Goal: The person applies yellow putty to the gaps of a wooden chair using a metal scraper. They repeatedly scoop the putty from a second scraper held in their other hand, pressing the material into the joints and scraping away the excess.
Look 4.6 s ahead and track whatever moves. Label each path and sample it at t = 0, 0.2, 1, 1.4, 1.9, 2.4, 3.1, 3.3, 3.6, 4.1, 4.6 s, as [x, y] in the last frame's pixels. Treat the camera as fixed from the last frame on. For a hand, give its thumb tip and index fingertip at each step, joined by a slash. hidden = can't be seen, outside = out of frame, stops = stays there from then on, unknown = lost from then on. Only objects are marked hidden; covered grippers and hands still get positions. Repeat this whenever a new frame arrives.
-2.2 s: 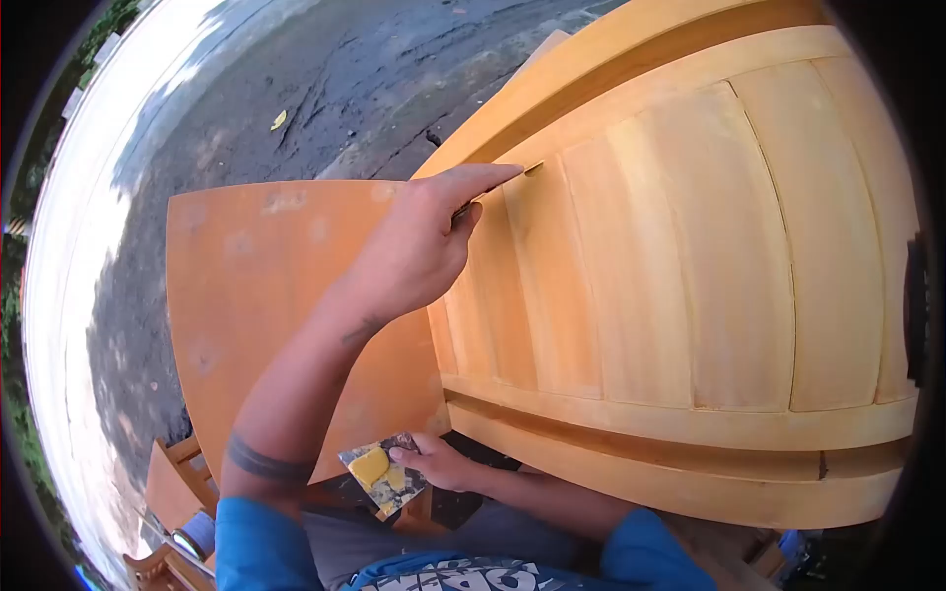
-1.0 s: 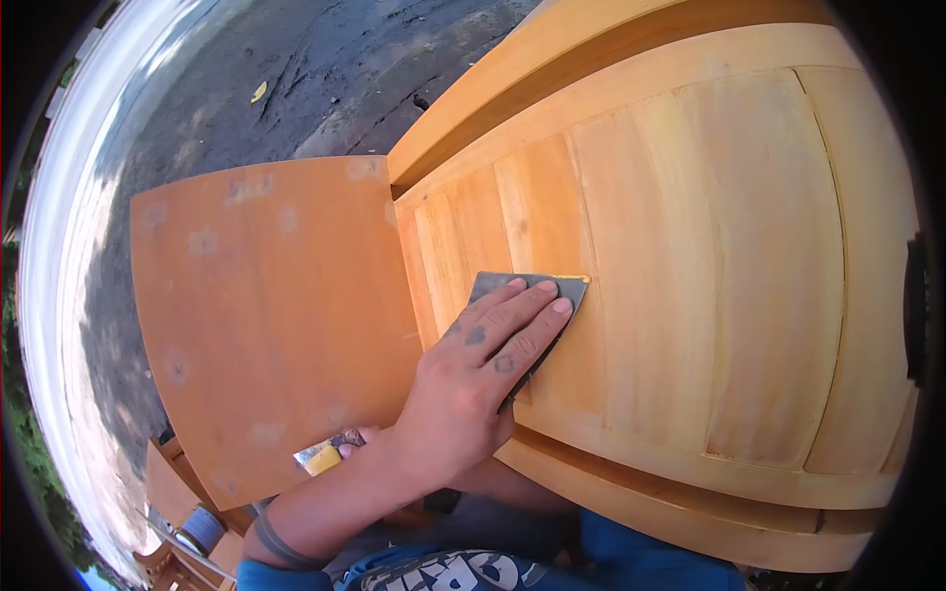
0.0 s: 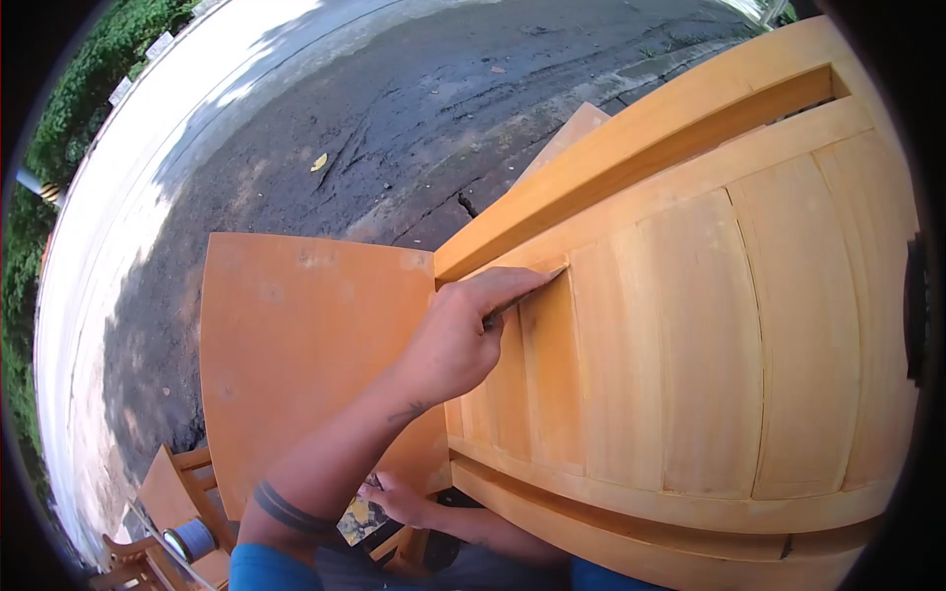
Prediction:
dark metal scraper: [528, 294] [525, 343] [542, 445] [540, 424] [537, 430] [534, 494] [532, 491] [448, 492] [275, 523] [316, 527] [340, 572]
mottled scraper with yellow putty: [361, 514] [362, 527] [342, 493] [343, 492] [348, 497] [349, 498] [347, 498] [349, 483] [386, 477] [399, 529] [401, 588]
left hand: [502, 313]/[543, 277] [503, 367]/[553, 329] [514, 470]/[558, 435] [506, 460]/[567, 419] [514, 474]/[561, 423] [497, 526]/[562, 498] [500, 522]/[559, 496] [443, 519]/[447, 471] [273, 547]/[253, 512] [310, 548]/[316, 532] [336, 572]/[333, 557]
right hand: [356, 486]/[352, 488] [353, 490]/[349, 487] [368, 514]/[363, 507] [352, 481]/[345, 472] [354, 478]/[349, 468] [351, 480]/[344, 470] [351, 480]/[346, 472] [362, 486]/[354, 471] [411, 463]/[393, 453] [433, 519]/[410, 502] [417, 568]/[392, 555]

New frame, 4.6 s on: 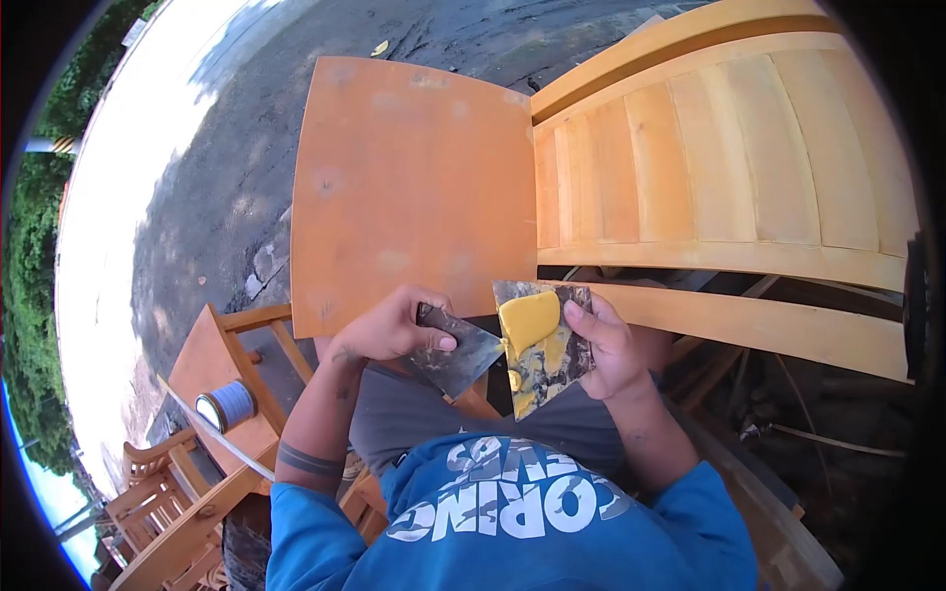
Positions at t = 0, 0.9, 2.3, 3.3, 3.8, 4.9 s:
dark metal scraper: [455, 352] [454, 363] [614, 94] [619, 208] [628, 210] [618, 142]
mottled scraper with yellow putty: [541, 341] [536, 324] [482, 307] [473, 308] [468, 308] [489, 308]
left hand: [452, 349]/[448, 334] [433, 394]/[484, 369] [597, 100]/[618, 88] [603, 222]/[636, 203] [611, 236]/[648, 213] [603, 149]/[625, 141]
right hand: [567, 305]/[536, 300] [565, 303]/[550, 308] [487, 288]/[480, 295] unknown

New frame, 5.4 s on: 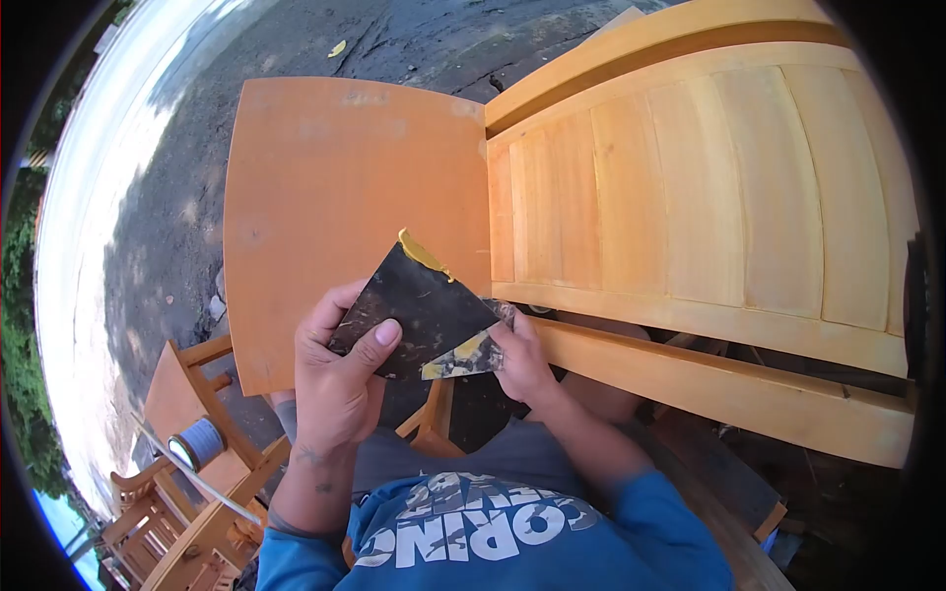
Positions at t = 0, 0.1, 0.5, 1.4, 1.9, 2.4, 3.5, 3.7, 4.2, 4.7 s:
dark metal scraper: [414, 307] [340, 341] [380, 390] [343, 430] [387, 425] [428, 299] [545, 110] [564, 159] [561, 170] [558, 142]
mottled scraper with yellow putty: [473, 349] [475, 330] [468, 382] [460, 413] [479, 376] hidden [416, 371] [423, 382] [417, 369] [412, 376]
left hand: [394, 322]/[388, 282] [327, 368]/[314, 332] [371, 418]/[381, 405] [363, 471]/[404, 450] [381, 446]/[409, 426] [402, 281]/[418, 259] [530, 122]/[547, 106] [556, 176]/[587, 157] [545, 185]/[573, 160] [541, 151]/[569, 137]
right hand: [492, 315]/[473, 306] [509, 314]/[487, 301] [519, 371]/[492, 344] [490, 399]/[472, 391] [515, 363]/[499, 353] [477, 315]/[464, 311] [417, 354]/[412, 358] [419, 348]/[412, 348] [412, 349]/[405, 349] [405, 354]/[400, 355]

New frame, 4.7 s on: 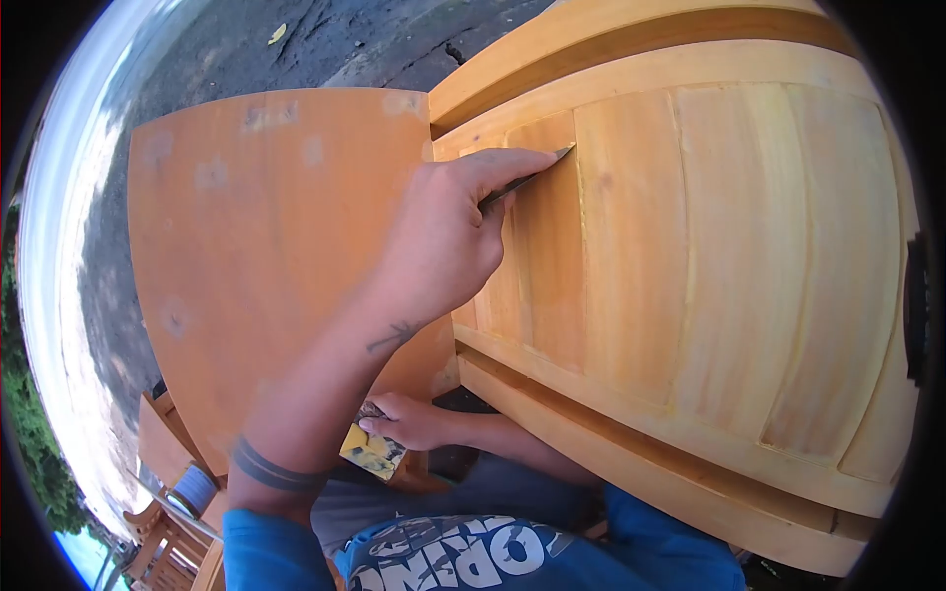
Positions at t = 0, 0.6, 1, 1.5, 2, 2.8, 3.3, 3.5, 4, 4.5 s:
dark metal scraper: [525, 177] [471, 204] [516, 363] [506, 360] [501, 340] [541, 352] [606, 442] [410, 485] [349, 535] [294, 535]
mottled scraper with yellow putty: [374, 443] [372, 444] [353, 442] [361, 443] [357, 439] [361, 437] [374, 428] [388, 472] [396, 484] [425, 516]
left hand: [499, 195]/[544, 167] [459, 229]/[486, 196] [483, 394]/[542, 367] [478, 402]/[528, 370] [486, 358]/[510, 316] [536, 373]/[554, 340] [592, 462]/[625, 421] [376, 505]/[377, 432] [357, 541]/[357, 574] [316, 561]/[349, 550]
right hand: [363, 424]/[358, 419] [362, 428]/[361, 426] [359, 432]/[356, 428] [363, 434]/[359, 430] [367, 440]/[357, 427] [365, 430]/[359, 422] [375, 404]/[364, 396] [409, 403]/[394, 383] [443, 493]/[408, 453] [467, 520]/[443, 494]

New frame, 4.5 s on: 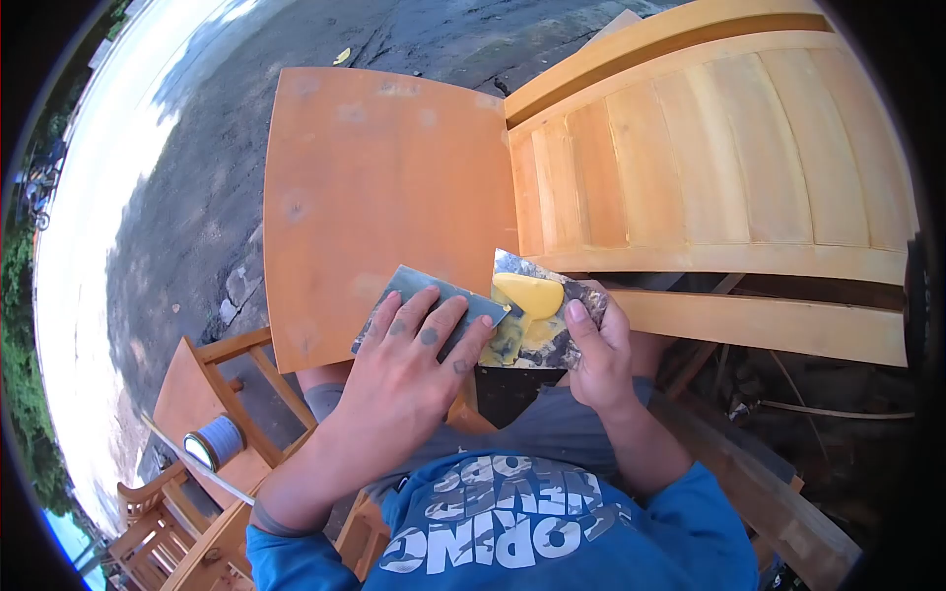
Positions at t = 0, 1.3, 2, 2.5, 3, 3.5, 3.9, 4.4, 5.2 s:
dark metal scraper: [429, 313] [539, 118] [541, 124] [536, 126] [541, 126] [547, 130] [557, 228] [539, 160] [559, 224]
mottled scraper with yellow putty: [538, 313] [488, 326] [475, 337] [477, 351] [474, 350] [474, 357] [493, 369] [474, 364] [482, 385]
left hand: [434, 361]/[484, 319] [518, 125]/[545, 112] [519, 145]/[549, 124] [512, 149]/[541, 128] [517, 141]/[547, 120] [526, 144]/[555, 122] [543, 261]/[582, 227] [523, 171]/[550, 152] [542, 245]/[574, 218]
right hand: [575, 300]/[553, 290] [494, 309]/[487, 318] [482, 322]/[475, 330] [482, 337]/[474, 345] [481, 336]/[473, 343] [479, 343]/[470, 346] [480, 336]/[465, 332] [474, 349]/[462, 351] [468, 363]/[460, 361]

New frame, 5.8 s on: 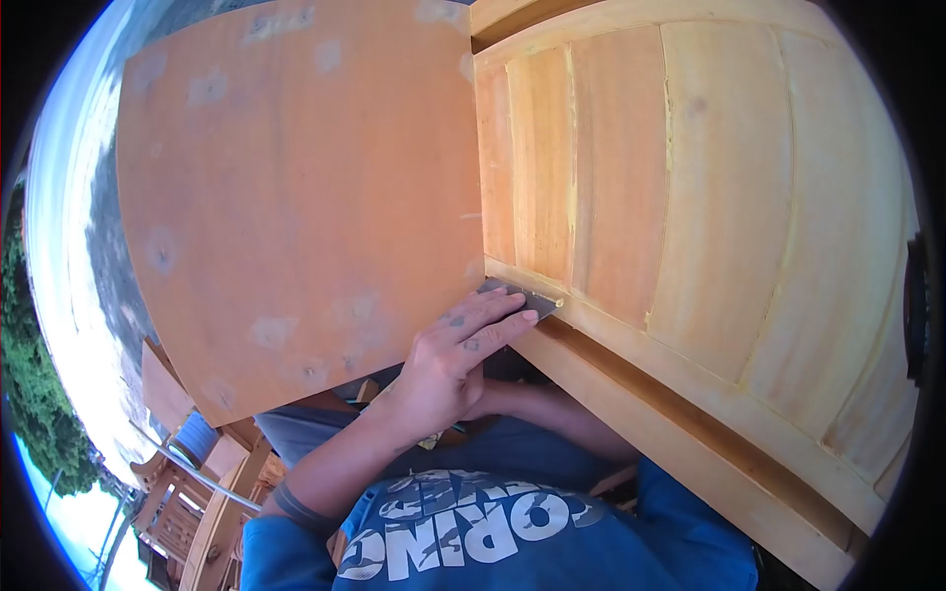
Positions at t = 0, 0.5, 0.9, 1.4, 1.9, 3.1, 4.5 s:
dark metal scraper: [514, 307] [481, 232] [493, 276] [400, 305] [297, 528] outside [433, 116]
mottled scraper with yellow putty: [427, 440] [418, 417] [421, 423] [408, 405] [433, 462] [460, 550] [394, 407]
left hand: [473, 347]/[531, 310] [458, 260]/[493, 215] [467, 309]/[508, 255] [375, 327]/[379, 260] [307, 520]/[294, 526] outside [435, 101]/[444, 92]
right hand: [410, 395]/[404, 389] [405, 391]/[399, 386] [405, 396]/[396, 383] [408, 385]/[403, 378] [473, 457]/[443, 420] [506, 559]/[469, 538] [394, 385]/[390, 383]

